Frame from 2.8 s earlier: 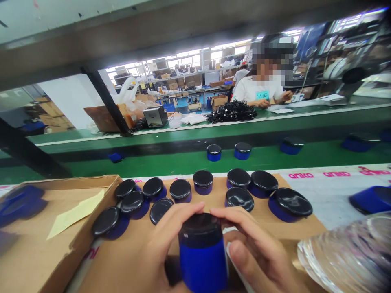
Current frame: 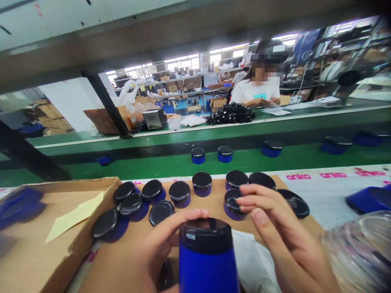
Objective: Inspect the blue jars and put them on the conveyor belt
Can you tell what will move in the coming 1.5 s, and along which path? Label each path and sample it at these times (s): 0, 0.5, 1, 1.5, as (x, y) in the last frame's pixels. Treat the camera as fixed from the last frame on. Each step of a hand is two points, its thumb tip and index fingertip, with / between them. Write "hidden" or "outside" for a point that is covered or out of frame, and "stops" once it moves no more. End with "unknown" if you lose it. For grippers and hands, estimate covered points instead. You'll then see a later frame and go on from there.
blue jar with black cap: (208, 257) (210, 250) (210, 248) (211, 245)
left hand: (199, 272)/(194, 215) (193, 273)/(185, 210) (194, 267)/(190, 200) (204, 288)/(207, 209)
right hand: (246, 211)/(235, 206) (224, 242)/(200, 211) unknown

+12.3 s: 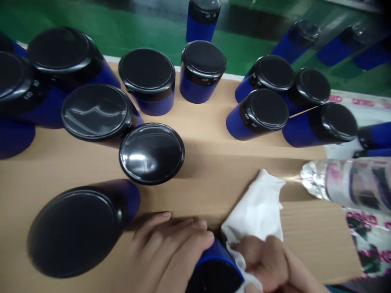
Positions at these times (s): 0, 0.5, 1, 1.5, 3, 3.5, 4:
blue jar with black cap: (214, 269) (211, 276) (199, 277) (195, 290) hidden hidden hidden
white wiping cloth: hidden hidden outside (250, 251) hidden hidden hidden
left hand: (224, 262)/(216, 212) (216, 284)/(214, 226) (202, 281)/(208, 241) outside/(200, 265) unknown

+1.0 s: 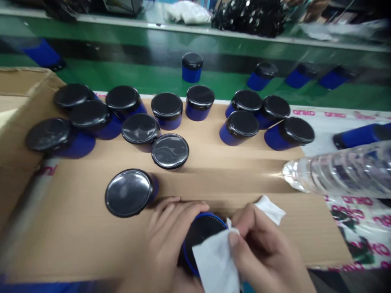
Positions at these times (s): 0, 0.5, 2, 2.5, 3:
white wiping cloth: (225, 252) (237, 217) hidden hidden hidden
blue jar with black cap: (192, 67) (192, 67) outside hidden hidden
left hand: (206, 250)/(207, 210) (217, 254)/(201, 216) (156, 3)/outside unknown
right hand: (229, 222)/(237, 243) (239, 182)/(233, 168) unknown

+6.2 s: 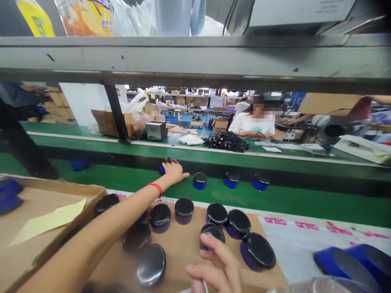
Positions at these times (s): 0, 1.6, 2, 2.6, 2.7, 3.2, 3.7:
blue jar with black cap: (164, 168) (152, 167) stops
blue jar with black cap: (200, 181) (163, 262) (174, 260) (183, 264) (184, 265) (185, 273) (180, 255)
left hand: (186, 174)/(184, 166) outside/(178, 232) outside/(179, 236) (164, 292)/(187, 237) (165, 292)/(190, 241) (175, 285)/(200, 259) outside/(187, 237)

